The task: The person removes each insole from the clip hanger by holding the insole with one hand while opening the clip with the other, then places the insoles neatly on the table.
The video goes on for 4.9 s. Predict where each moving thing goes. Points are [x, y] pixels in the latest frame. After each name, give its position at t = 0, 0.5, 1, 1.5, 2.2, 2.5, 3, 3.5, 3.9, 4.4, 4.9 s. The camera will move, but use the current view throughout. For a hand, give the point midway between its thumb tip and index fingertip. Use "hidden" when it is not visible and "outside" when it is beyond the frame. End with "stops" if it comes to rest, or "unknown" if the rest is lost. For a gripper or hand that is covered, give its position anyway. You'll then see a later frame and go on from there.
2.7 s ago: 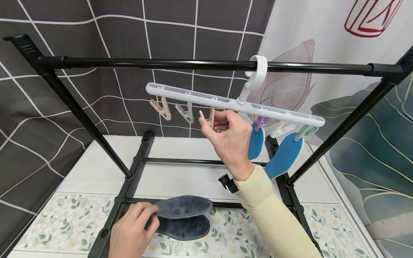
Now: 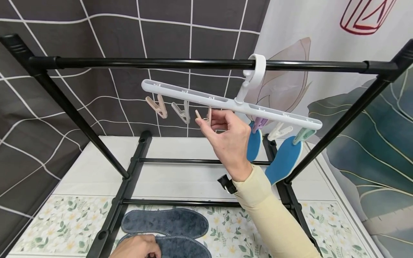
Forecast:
dark gray plush insole: [166, 247] [167, 247] [151, 244] stops
blue insole: [254, 145] [254, 145] [254, 145] [254, 145] [254, 145] [254, 145] [254, 145] [242, 155] stops
white clip hanger with colored pegs: [234, 105] [232, 106] [231, 106] [232, 106] [232, 106] [232, 106] [233, 106] [231, 109] [231, 109] [228, 109] [227, 109]
left hand: outside outside [165, 255] [172, 240] [188, 196] [199, 181] [222, 168] [240, 171] [243, 174] [238, 171] [237, 172]
right hand: [207, 117] [207, 117] [211, 119] [226, 128] [262, 132] [262, 133] [261, 129] [261, 126] [260, 126] [257, 127] [256, 127]

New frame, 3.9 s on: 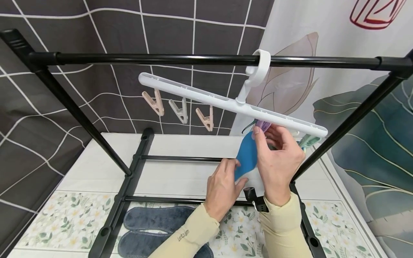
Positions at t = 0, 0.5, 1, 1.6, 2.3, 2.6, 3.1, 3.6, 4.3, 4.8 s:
blue insole: [247, 155] [244, 154] [244, 155] [242, 154] [240, 154] [239, 153] [238, 153] [237, 154] [237, 155] [232, 155]
left hand: [247, 173] [241, 170] [241, 171] [238, 171] [236, 171] [234, 170] [232, 170] [231, 170] [229, 171] [223, 169]

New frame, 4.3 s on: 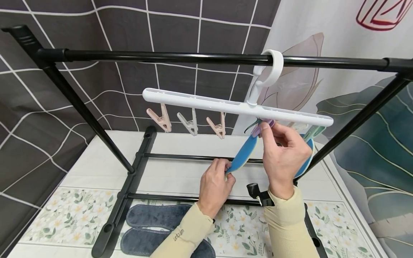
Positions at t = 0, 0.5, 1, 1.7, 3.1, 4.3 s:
blue insole: [243, 154] [238, 154] [236, 154] [243, 163] [252, 191] [254, 212]
left hand: [232, 170] [226, 169] [224, 169] [226, 172] [238, 192] [244, 213]

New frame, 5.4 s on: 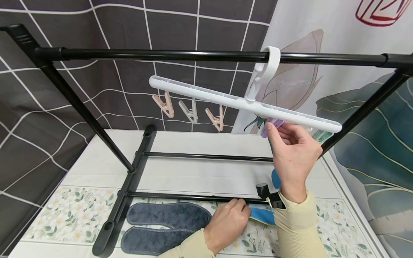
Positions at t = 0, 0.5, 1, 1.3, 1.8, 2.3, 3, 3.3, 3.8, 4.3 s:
left hand: [250, 213] [252, 216] [253, 218] [252, 222] [251, 227] [251, 228] [251, 229] [251, 229] [253, 229] [254, 222]
right hand: [277, 123] [277, 124] [277, 123] [276, 123] [276, 123] [277, 123] [278, 124] [280, 125] [284, 129] [295, 132]

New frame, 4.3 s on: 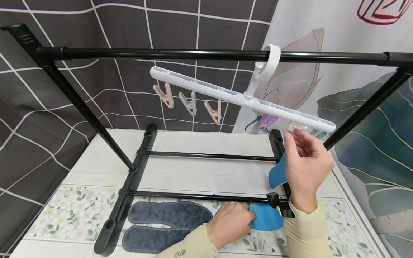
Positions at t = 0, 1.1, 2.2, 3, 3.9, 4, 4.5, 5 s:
blue insole: [279, 171] [279, 171] [279, 171] [279, 171] [283, 163] [282, 163] [280, 162] [279, 160]
left hand: [254, 222] [255, 192] [260, 178] [269, 180] [274, 183] [274, 183] [275, 182] [271, 180]
right hand: [296, 131] [328, 133] [325, 127] [326, 130] [322, 134] [321, 135] stops

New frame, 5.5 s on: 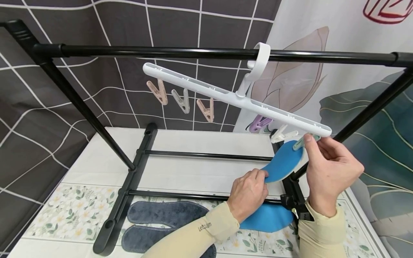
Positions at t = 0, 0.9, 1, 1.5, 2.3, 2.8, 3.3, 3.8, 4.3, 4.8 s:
blue insole: [281, 163] [281, 163] [281, 162] [280, 161] [277, 160] [276, 160] [274, 161] [271, 162] [268, 163] [266, 164]
left hand: [269, 180] [266, 179] [265, 179] [264, 178] [260, 177] [258, 176] [254, 176] [249, 175] [244, 174] [241, 175]

